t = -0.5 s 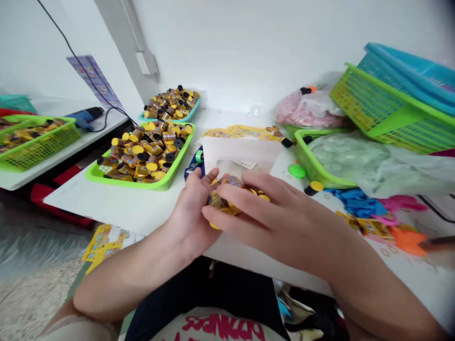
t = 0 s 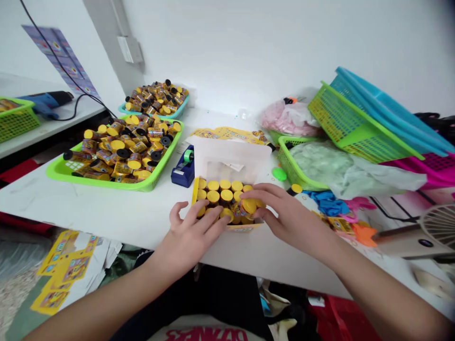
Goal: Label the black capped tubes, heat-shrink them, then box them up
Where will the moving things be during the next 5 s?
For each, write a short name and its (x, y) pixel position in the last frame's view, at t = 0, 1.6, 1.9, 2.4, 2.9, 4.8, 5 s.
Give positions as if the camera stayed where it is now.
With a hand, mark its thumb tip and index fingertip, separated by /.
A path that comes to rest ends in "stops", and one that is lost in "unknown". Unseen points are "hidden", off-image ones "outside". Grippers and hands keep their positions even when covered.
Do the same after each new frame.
yellow cardboard display box: (229, 194) (241, 208) (238, 207) (240, 201) (241, 199) (250, 204) (243, 203)
left hand: (216, 225)/(227, 217) (211, 223)/(212, 202) (214, 241)/(219, 204) (223, 217)/(221, 205) (225, 210)/(223, 202) (190, 189)/(180, 177) (189, 189)/(178, 179)
right hand: (261, 206)/(240, 198) (268, 237)/(271, 212) (257, 238)/(255, 216) (263, 224)/(258, 208) (266, 220)/(261, 204) (261, 221)/(262, 213) (260, 229)/(261, 215)

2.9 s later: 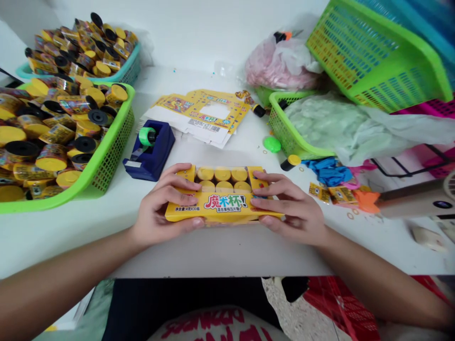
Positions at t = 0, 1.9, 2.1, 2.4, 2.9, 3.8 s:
yellow cardboard display box: hidden (254, 227) (279, 227) (252, 205) (284, 225) (245, 228)
left hand: (202, 216)/(196, 205) (154, 185)/(137, 171) (154, 185)/(135, 174) unknown
right hand: (262, 216)/(253, 201) (254, 215)/(255, 209) (254, 227)/(253, 210) (246, 218)/(240, 202) (258, 223)/(259, 209) (260, 212)/(260, 208)

